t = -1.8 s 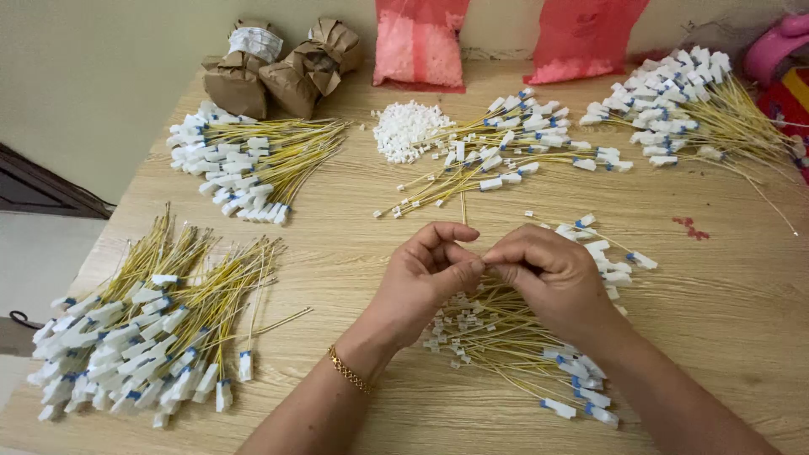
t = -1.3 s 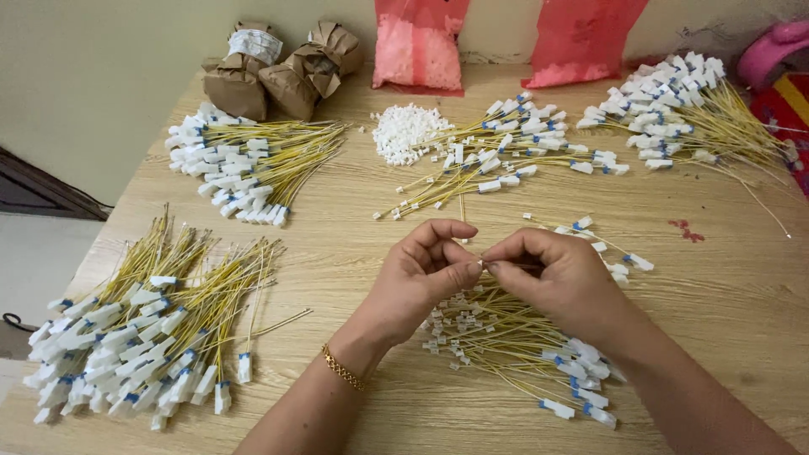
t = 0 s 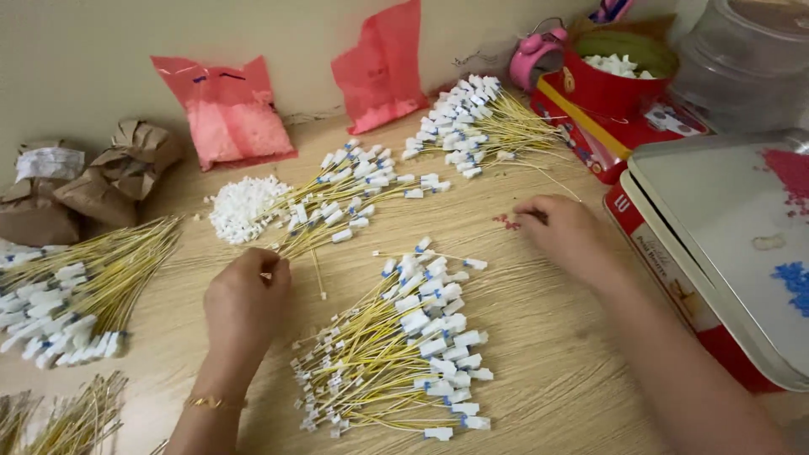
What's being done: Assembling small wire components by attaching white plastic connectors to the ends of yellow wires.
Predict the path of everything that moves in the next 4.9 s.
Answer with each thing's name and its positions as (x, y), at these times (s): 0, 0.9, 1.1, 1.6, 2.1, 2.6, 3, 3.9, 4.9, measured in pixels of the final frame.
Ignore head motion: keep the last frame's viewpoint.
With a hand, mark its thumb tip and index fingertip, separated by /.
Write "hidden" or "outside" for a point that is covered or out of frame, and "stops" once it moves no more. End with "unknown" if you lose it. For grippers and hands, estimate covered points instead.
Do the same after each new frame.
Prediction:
yellow wire with white connector: (281, 259) (297, 296) (294, 297) (307, 300) (314, 307) (322, 313) (318, 311) (327, 321) hidden
left hand: (279, 268)/(272, 266) (299, 299)/(292, 280) (292, 298)/(288, 285) (297, 300)/(298, 286) (314, 310)/(299, 290) (320, 317)/(308, 295) (320, 315)/(307, 295) (325, 338)/(324, 301) (254, 280)/(250, 274)
right hand: (522, 222)/(517, 215) (366, 280)/(363, 263) (336, 297)/(333, 290) (325, 308)/(321, 297) (322, 305)/(316, 301) (328, 316)/(329, 309) (326, 315)/(322, 315) (342, 328)/(329, 328) (501, 224)/(506, 220)

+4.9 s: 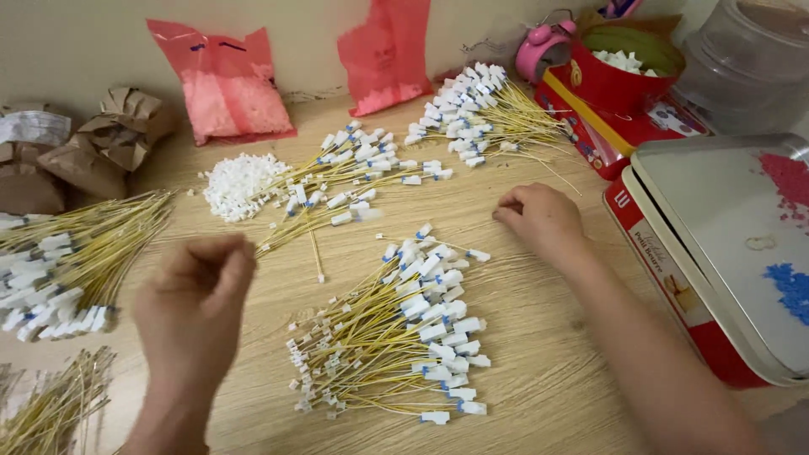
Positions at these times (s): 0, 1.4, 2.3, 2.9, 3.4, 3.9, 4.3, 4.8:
yellow wire with white connector: (253, 248) (325, 285) (329, 300) (330, 304) hidden hidden hidden hidden
yellow wire with white connector: hidden hidden hidden (260, 251) (284, 231) (290, 230) (293, 250) (301, 255)
left hand: (246, 260)/(243, 254) (326, 289)/(313, 271) (327, 303)/(311, 270) (331, 315)/(322, 278) (253, 239)/(251, 229) (256, 221)/(247, 220) (249, 247)/(242, 241) (268, 273)/(269, 261)
right hand: (498, 214)/(502, 211) (336, 282)/(332, 282) (337, 293)/(329, 299) (343, 312)/(340, 313) (489, 224)/(481, 209) (530, 214)/(527, 210) (497, 213)/(503, 218) (483, 212)/(492, 205)

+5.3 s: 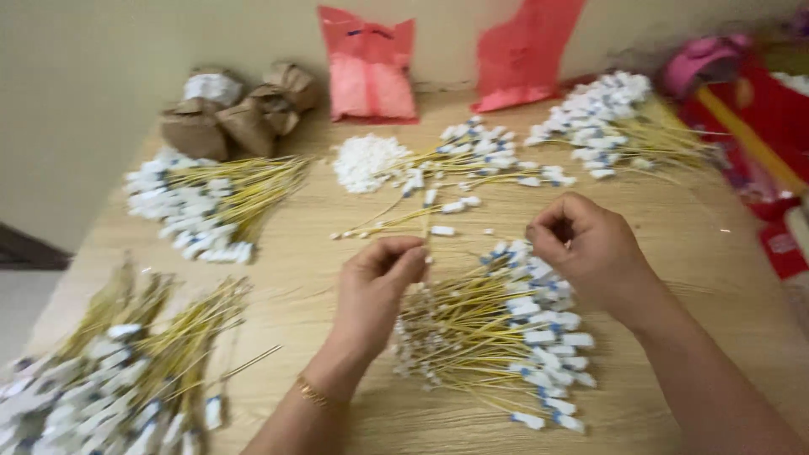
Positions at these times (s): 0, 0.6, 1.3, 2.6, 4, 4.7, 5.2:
yellow wire with white connector: (427, 257) (432, 260) (437, 262) (439, 274) (438, 292) hidden hidden
yellow wire with white connector: (382, 214) (382, 214) (382, 214) (382, 214) (382, 214) (377, 218) (346, 227)
left hand: (425, 254)/(421, 244) (427, 257)/(419, 241) (436, 263)/(428, 246) (439, 276)/(426, 240) (435, 298)/(429, 262) (341, 236)/(341, 236) (348, 229)/(338, 226)
right hand: (532, 234)/(538, 234) (453, 265)/(445, 252) (445, 259)/(442, 260) (459, 282)/(451, 270) (452, 296)/(450, 294) (677, 252)/(669, 240) (646, 232)/(645, 228)

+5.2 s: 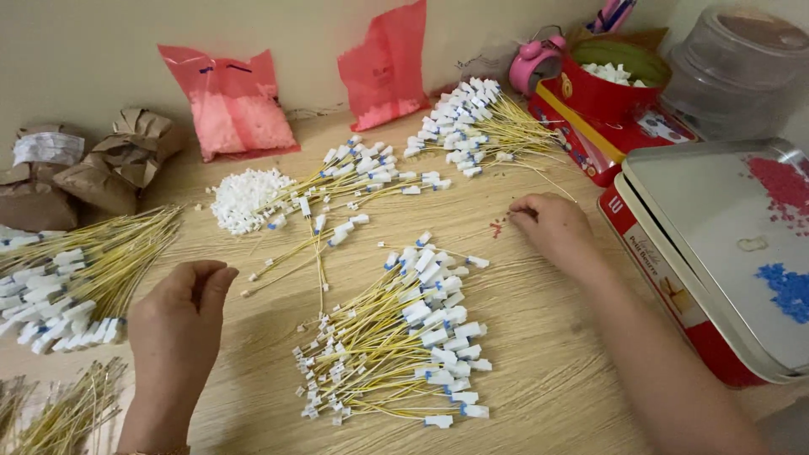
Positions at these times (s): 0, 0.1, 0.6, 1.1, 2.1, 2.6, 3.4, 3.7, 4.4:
yellow wire with white connector: (235, 272) (233, 269) (273, 278) (321, 287) (325, 283) (325, 278) (332, 280) (326, 293) (328, 300)
left hand: (226, 275)/(216, 274) (224, 270)/(215, 269) (266, 286)/(272, 270) (321, 289)/(324, 288) (316, 286)/(318, 279) (325, 287)/(325, 272) (327, 287)/(325, 267) (322, 290)/(315, 275) (320, 291)/(315, 279)
right hand: (514, 217)/(515, 214) (512, 215)/(513, 215) (457, 217)/(455, 214) (357, 276)/(349, 265) (345, 295)/(339, 287) (342, 290)/(338, 288) (351, 294)/(339, 290) (346, 304)/(336, 296) (342, 304)/(337, 297)

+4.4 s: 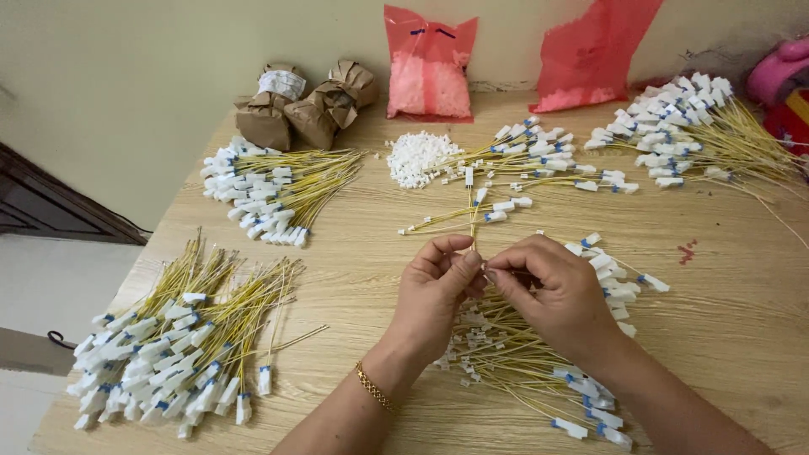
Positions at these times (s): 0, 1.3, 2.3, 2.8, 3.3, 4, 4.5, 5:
yellow wire with white connector: (449, 221) (449, 221) (449, 221) (454, 215) (442, 221) (446, 227) (477, 236) (471, 240)
left hand: (473, 255)/(469, 243) (473, 258)/(468, 246) (483, 267)/(481, 253) (418, 235)/(414, 217) (398, 235)/(394, 228) (405, 228)/(404, 211) (429, 240)/(431, 230) (432, 242)/(433, 235)
right hand: (494, 274)/(492, 266) (493, 281)/(484, 268) (499, 289)/(495, 280) (707, 266)/(704, 251) (707, 275)/(700, 263) (707, 258)/(701, 256) (695, 265)/(692, 267) (695, 258)/(695, 254)

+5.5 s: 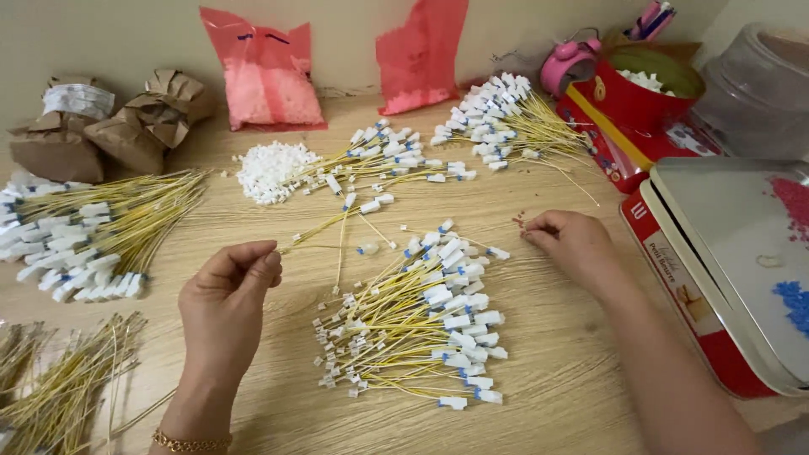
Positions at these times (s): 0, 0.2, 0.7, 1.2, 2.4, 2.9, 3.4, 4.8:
yellow wire with white connector: (321, 248) (328, 247) (328, 235) (333, 264) (349, 286) (356, 291) (352, 278) hidden
left hand: (273, 259)/(272, 247) (280, 261)/(282, 250) (277, 258)/(276, 246) (321, 270)/(313, 251) (344, 291)/(337, 258) (350, 299)/(343, 259) (346, 286)/(344, 246) (303, 264)/(294, 268)
right hand: (531, 240)/(530, 234) (525, 237)/(532, 237) (482, 227)/(483, 218) (355, 282)/(347, 266) (360, 286)/(358, 285) (376, 290)/(366, 291) (364, 283)/(357, 282) (526, 229)/(526, 233)

